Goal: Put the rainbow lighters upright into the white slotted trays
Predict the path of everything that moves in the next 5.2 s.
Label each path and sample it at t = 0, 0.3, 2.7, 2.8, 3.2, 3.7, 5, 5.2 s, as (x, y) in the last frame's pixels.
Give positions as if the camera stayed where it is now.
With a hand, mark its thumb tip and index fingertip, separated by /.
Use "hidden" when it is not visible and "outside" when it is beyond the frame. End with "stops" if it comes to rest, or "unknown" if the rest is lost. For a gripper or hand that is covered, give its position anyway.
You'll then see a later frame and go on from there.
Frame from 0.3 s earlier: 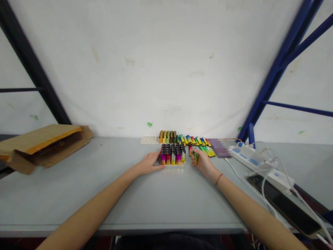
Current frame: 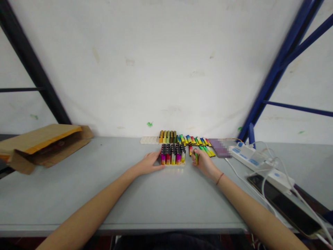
white tray filled with rainbow lighters: (173, 155) (173, 155) (120, 147) (123, 146) (145, 136) (149, 136) stops
white slotted tray: (150, 140) (150, 140) (157, 157) (161, 158) (173, 159) (174, 158) (175, 161) (175, 161)
red-yellow rainbow lighter: (190, 150) (190, 150) (190, 150) (190, 150) (190, 150) (190, 150) (192, 157) (190, 157)
left hand: (164, 166)/(165, 152) (164, 166)/(164, 153) (115, 158)/(115, 155) (119, 155)/(118, 152) (141, 145)/(139, 139) (145, 142)/(139, 132) (168, 170)/(168, 156) (167, 170)/(168, 156)
right hand: (194, 151)/(193, 153) (194, 150)/(195, 152) (158, 168)/(158, 165) (163, 169)/(163, 167) (176, 170)/(173, 165) (184, 157)/(181, 157) (189, 148)/(189, 155) (188, 148)/(189, 155)

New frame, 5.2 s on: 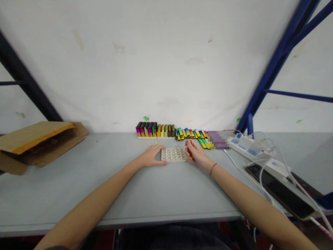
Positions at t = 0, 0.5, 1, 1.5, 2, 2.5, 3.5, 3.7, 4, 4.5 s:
white slotted tray: (174, 155) (174, 155) (174, 155) (174, 155) (178, 157) (182, 160) stops
red-yellow rainbow lighter: (189, 150) (199, 145) (198, 145) (198, 145) (188, 146) (178, 147) (172, 148) stops
green-yellow rainbow lighter: (203, 144) (203, 144) (203, 144) (203, 144) (203, 144) (203, 144) (200, 142) (194, 144) (190, 145) (193, 143)
green-yellow rainbow lighter: (207, 144) (207, 144) (207, 144) (207, 144) (207, 144) (207, 144) (206, 141) (199, 143) (196, 141) hidden
left hand: (166, 164)/(166, 150) (166, 164)/(166, 150) (166, 164)/(166, 150) (166, 164)/(167, 149) (168, 167)/(169, 152) (173, 170)/(173, 153) (173, 170)/(172, 154) unknown
right hand: (187, 141)/(187, 148) (192, 143)/(196, 149) (191, 143)/(195, 150) (191, 143)/(195, 150) (184, 146)/(184, 145) (176, 149)/(176, 145) (198, 146)/(203, 143) (196, 148)/(197, 148) (193, 147)/(194, 146) (194, 145)/(192, 144)

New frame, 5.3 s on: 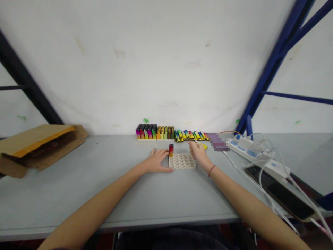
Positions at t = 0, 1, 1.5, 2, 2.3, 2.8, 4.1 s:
green-yellow rainbow lighter: (197, 144) (197, 145) (190, 147) (180, 146) (175, 151) (171, 153) (171, 151)
right hand: (189, 141)/(193, 149) (190, 142)/(195, 150) (186, 142)/(188, 152) (182, 144)/(181, 149) (176, 151)/(174, 148) (174, 154)/(170, 147) (194, 137)/(194, 147)

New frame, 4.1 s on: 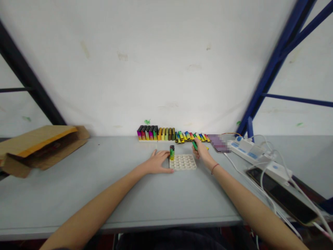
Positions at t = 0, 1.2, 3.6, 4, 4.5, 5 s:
green-yellow rainbow lighter: (196, 147) hidden (172, 157) stops
silver-yellow rainbow lighter: (207, 148) hidden hidden (198, 145) stops

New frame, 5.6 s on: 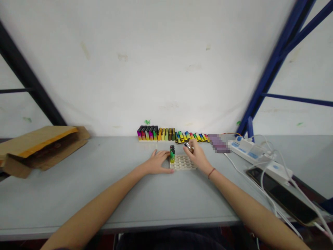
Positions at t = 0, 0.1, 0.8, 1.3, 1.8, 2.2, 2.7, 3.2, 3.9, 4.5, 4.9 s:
silver-yellow rainbow lighter: (189, 147) (189, 149) (174, 159) stops
green-yellow rainbow lighter: hidden hidden hidden hidden (181, 138) (182, 140) (186, 153) (190, 154) (193, 143) (195, 149) (194, 149)
right hand: (184, 147)/(187, 146) (184, 147)/(184, 147) (177, 156)/(172, 153) (176, 156)/(172, 152) (183, 144)/(180, 136) (182, 142)/(181, 142) (186, 148)/(185, 148) (191, 154)/(188, 154) (187, 143)/(188, 145) (192, 144)/(193, 148) (190, 142)/(192, 149)

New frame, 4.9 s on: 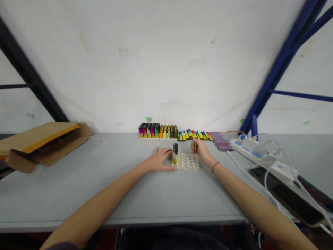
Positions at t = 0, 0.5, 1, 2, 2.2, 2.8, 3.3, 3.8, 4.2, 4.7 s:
green-yellow rainbow lighter: (196, 147) (194, 147) (194, 141) (175, 160) (175, 160) (175, 160) (175, 160) (175, 160) (175, 160) (169, 162)
bunch of rainbow lighters: (207, 135) (207, 135) (207, 135) (207, 135) (207, 135) (205, 136) (204, 138) (203, 153) (202, 152) (199, 151)
right hand: (193, 140)/(194, 147) (190, 140)/(194, 147) (188, 141)/(190, 143) (175, 160)/(170, 155) (175, 161)/(170, 150) (202, 143)/(203, 139) (197, 142)/(198, 137) (194, 144)/(198, 136) (197, 149)/(198, 144) (195, 150)/(196, 144)

